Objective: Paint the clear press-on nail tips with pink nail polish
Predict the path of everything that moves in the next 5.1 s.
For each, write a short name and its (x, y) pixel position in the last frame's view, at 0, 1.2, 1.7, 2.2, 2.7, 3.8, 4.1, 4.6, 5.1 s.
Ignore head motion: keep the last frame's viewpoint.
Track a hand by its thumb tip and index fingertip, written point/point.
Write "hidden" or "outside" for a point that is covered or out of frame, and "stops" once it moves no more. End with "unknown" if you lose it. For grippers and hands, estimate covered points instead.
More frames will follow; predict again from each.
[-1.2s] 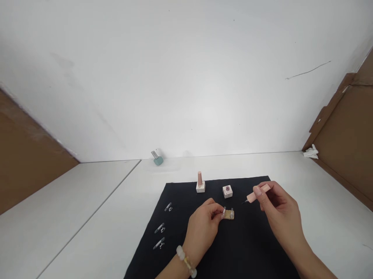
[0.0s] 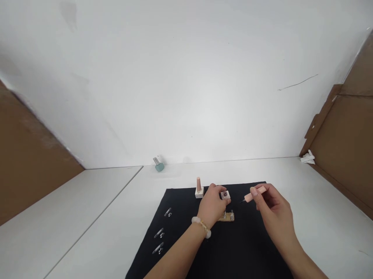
pink nail polish brush cap: (255, 194) (243, 216) (239, 213) (240, 204) (237, 206) (239, 206) (249, 196) (268, 183) (263, 185)
open square nail polish bottle: (225, 197) (222, 210) (222, 211) (222, 213) (222, 221) (223, 214) (229, 202) (232, 189) (228, 191)
left hand: (227, 199)/(227, 191) (220, 213)/(228, 199) (222, 216)/(223, 195) (224, 218)/(220, 196) (225, 207)/(223, 199) (227, 220)/(226, 200) (233, 205)/(235, 189) (238, 186)/(235, 181) (229, 190)/(229, 182)
right hand: (251, 187)/(251, 197) (241, 216)/(238, 213) (238, 211)/(236, 210) (237, 199)/(235, 202) (235, 201)/(233, 206) (235, 200)/(235, 205) (249, 188)/(248, 196) (268, 176)/(262, 183) (264, 178)/(260, 183)

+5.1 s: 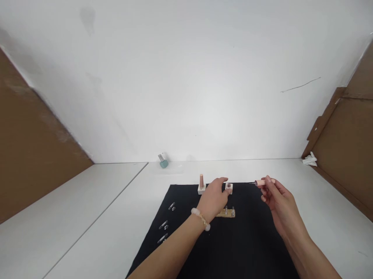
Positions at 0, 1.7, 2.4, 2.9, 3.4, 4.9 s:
pink nail polish brush cap: (264, 182) (254, 188) (246, 193) (236, 216) stops
clear nail tip on stand: (163, 238) (162, 247) (217, 209) (219, 217) (222, 224) (223, 226)
left hand: (231, 187)/(231, 180) (173, 244)/(172, 247) (222, 212)/(224, 214) (219, 221)/(222, 221) (222, 226)/(226, 232) (232, 231)/(227, 235)
right hand: (265, 176)/(260, 181) (251, 185)/(251, 189) (248, 187)/(242, 190) (235, 218)/(233, 212) (231, 211)/(233, 217) (232, 208)/(237, 218)

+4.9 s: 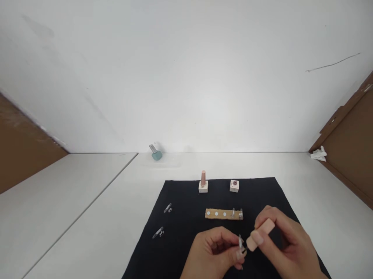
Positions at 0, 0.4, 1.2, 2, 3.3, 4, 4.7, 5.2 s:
pink nail polish brush cap: (260, 234) (258, 235) (257, 228) (259, 218) (261, 231) (262, 227) (260, 218) (257, 235)
clear nail tip on stand: (241, 244) (241, 246) (246, 253) (244, 251) (240, 240) (243, 244) (245, 250) (245, 248)
left hand: (253, 251)/(243, 251) (254, 252)/(243, 252) (247, 258)/(248, 262) (242, 252)/(248, 258) (253, 246)/(241, 252) (246, 250)/(243, 254) (241, 253)/(246, 258) (241, 253)/(246, 259)
right hand: (253, 222)/(259, 235) (250, 224)/(257, 236) (250, 216)/(258, 234) (251, 213)/(259, 230) (250, 222)/(258, 234) (251, 219)/(258, 234) (250, 214)/(257, 228) (247, 225)/(258, 241)

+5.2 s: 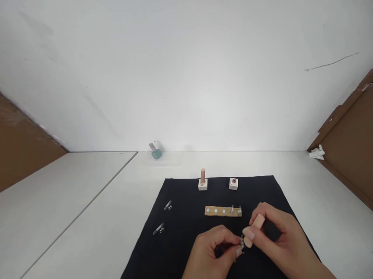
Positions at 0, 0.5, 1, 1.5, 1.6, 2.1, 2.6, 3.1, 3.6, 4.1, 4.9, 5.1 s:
pink nail polish brush cap: (254, 231) (252, 230) (251, 227) (259, 214) (255, 226) (269, 207) (257, 221) (252, 227) (258, 215) (271, 209) (273, 205) (273, 203)
clear nail tip on stand: (242, 243) (238, 237) (238, 239) (241, 247) (242, 248) (226, 216) (237, 225) (238, 231) (239, 236) (226, 211) (223, 208) (223, 209)
left hand: (238, 248)/(243, 254) (249, 245)/(239, 248) (248, 246)/(239, 248) (245, 252)/(242, 254) (243, 252)/(243, 255) (226, 216)/(230, 218) (237, 228)/(242, 233) (237, 235)/(240, 243) (236, 236)/(242, 244) (222, 212)/(227, 215) (219, 210)/(225, 211) (218, 214)/(222, 205)
right hand: (244, 221)/(255, 236) (243, 221)/(252, 232) (245, 219)/(253, 230) (249, 210)/(256, 226) (245, 214)/(254, 231) (263, 197)/(267, 214) (248, 213)/(254, 228) (246, 218)/(252, 230) (250, 208)/(255, 223) (264, 199)/(267, 212) (266, 196)/(269, 210) (267, 194)/(270, 209)

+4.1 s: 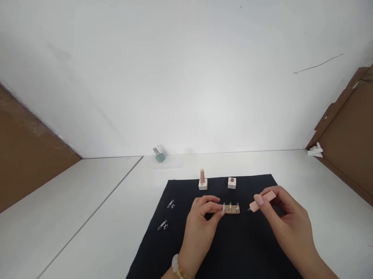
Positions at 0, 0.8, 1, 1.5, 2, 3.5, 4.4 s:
pink nail polish brush cap: (262, 201) (264, 199) (263, 197) (270, 184) (276, 192) (254, 198) (252, 199)
open square nail polish bottle: (232, 183) (232, 183) (232, 183) (232, 184) (241, 187) (233, 203) (232, 206)
left hand: (220, 208)/(224, 211) (218, 207)/(223, 208) (217, 211)/(221, 202) (235, 184)/(234, 173) (239, 188)/(244, 189) (241, 211)/(241, 199) (240, 211)/(237, 201)
right hand: (255, 193)/(258, 205) (257, 190)/(260, 203) (258, 188)/(261, 202) (271, 181)/(266, 179) (277, 191)/(272, 184) (253, 193)/(249, 196) (253, 196)/(248, 196)

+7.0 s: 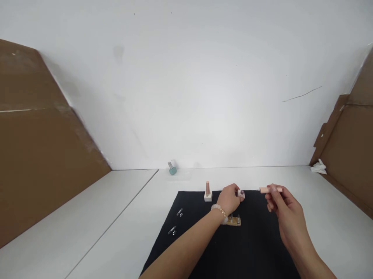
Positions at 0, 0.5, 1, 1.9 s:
pink nail polish brush cap: (270, 190) (267, 193) (266, 194) (261, 196)
left hand: (245, 192)/(242, 186) (208, 179)/(209, 175) (200, 187)/(199, 182) (174, 230)/(171, 237)
right hand: (270, 183)/(266, 188) (267, 186)/(262, 192) (263, 188)/(261, 193) (259, 190)/(258, 195)

